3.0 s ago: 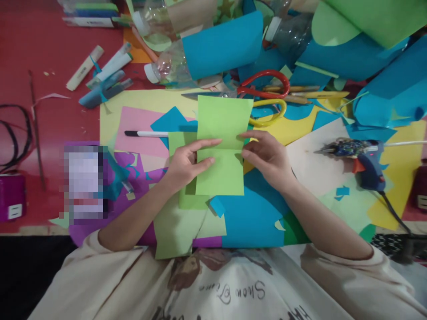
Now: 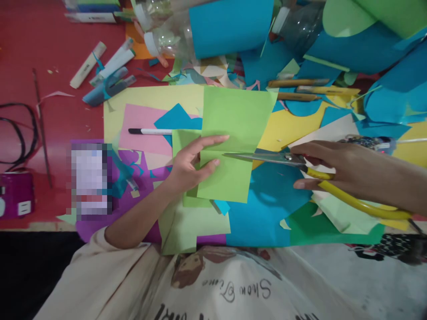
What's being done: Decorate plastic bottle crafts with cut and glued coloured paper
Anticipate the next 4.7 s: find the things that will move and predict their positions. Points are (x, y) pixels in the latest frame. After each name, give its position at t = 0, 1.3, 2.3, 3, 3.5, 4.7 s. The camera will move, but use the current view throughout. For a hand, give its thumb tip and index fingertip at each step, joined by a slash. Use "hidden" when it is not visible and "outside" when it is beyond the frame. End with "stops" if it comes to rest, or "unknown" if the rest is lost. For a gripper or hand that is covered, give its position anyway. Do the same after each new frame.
scissors with red and yellow handles: (304, 165) (305, 166) (305, 170) (297, 170) (298, 170) (287, 166)
larger lime green paper piece: (234, 123) (234, 122) (237, 127) (241, 130) (238, 130) (236, 125)
left hand: (220, 161)/(227, 138) (222, 163)/(223, 134) (224, 166)/(229, 135) (225, 169)/(231, 139) (226, 170)/(228, 138) (223, 166)/(229, 134)
right hand: (296, 181)/(287, 158) (295, 181)/(283, 162) (299, 187)/(288, 162) (292, 186)/(284, 164) (294, 183)/(282, 164) (271, 175)/(276, 164)

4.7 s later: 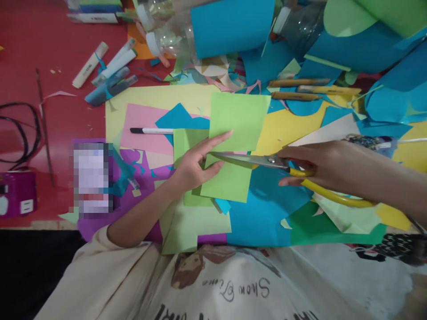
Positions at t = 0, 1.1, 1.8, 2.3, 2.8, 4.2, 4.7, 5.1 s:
scissors with red and yellow handles: (288, 165) (251, 107) stops
larger lime green paper piece: (237, 124) (254, 103) (207, 135) stops
smaller lime green paper piece: (227, 179) (227, 170) (242, 179) (234, 162) (230, 167) (230, 169) (229, 171) (228, 173)
left hand: (224, 165)/(231, 133) (223, 159)/(227, 128) (231, 169)/(231, 157) (225, 158)/(215, 147) (227, 157)/(231, 151) (232, 158)/(232, 153) (229, 157)/(228, 160) (231, 160)/(229, 159)
right hand: (272, 174)/(277, 163) (262, 124)/(269, 130) (234, 169)/(233, 148) (243, 146)/(246, 144) (235, 154)/(229, 151) (235, 156)/(228, 156) (234, 158)/(230, 160) (234, 161)/(228, 161)

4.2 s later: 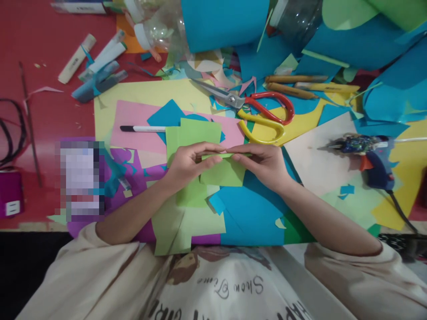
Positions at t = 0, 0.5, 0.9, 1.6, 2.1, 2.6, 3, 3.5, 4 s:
left hand: (224, 159)/(226, 153) (222, 157)/(222, 160) (224, 160)/(223, 159) (214, 148)/(218, 146) (221, 158)/(222, 155) (222, 159)/(224, 159) (217, 152)/(219, 149) (213, 148)/(216, 147) (227, 160)/(227, 161)
right hand: (228, 156)/(222, 155) (227, 157)/(224, 160) (227, 161)/(222, 161) (238, 147)/(233, 145) (233, 155)/(228, 155) (228, 158)/(226, 161) (236, 148)/(234, 149) (235, 150)/(234, 151) (226, 160)/(226, 164)

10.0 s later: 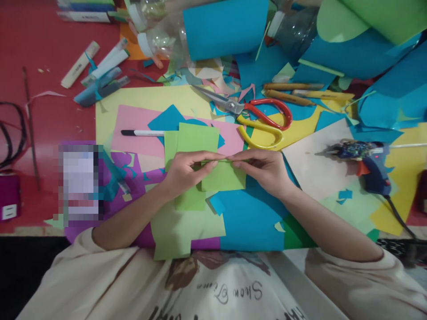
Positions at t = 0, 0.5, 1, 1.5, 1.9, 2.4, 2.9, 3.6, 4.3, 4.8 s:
left hand: (217, 163)/(228, 162) (217, 163)/(226, 162) (223, 164)/(224, 166) (225, 167)/(224, 167) (226, 166)/(225, 165) (220, 164)/(224, 163) (217, 162)/(225, 160) (217, 164)/(226, 162) (220, 163)/(225, 163) (224, 167)/(225, 166)

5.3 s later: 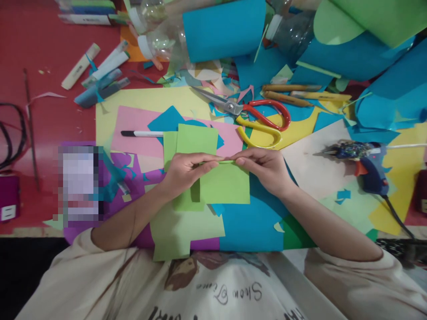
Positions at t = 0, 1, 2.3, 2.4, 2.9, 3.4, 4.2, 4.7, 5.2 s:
smaller lime green paper piece: (225, 182) (225, 174) (223, 171) (223, 171) (224, 174) (221, 180) (222, 178) stops
left hand: (219, 164)/(224, 163) (219, 163)/(224, 160) (216, 160)/(219, 156) (216, 159)/(219, 154) (213, 159)/(219, 159) (221, 164)/(223, 163) (221, 166)/(226, 163) (219, 163)/(225, 160) (219, 165)/(225, 166)
right hand: (231, 160)/(227, 162) (233, 156)/(232, 160) (232, 158)/(234, 161) (231, 158)/(233, 159) (233, 157)/(232, 158) (228, 169)/(228, 167) (227, 164)/(225, 165) stops

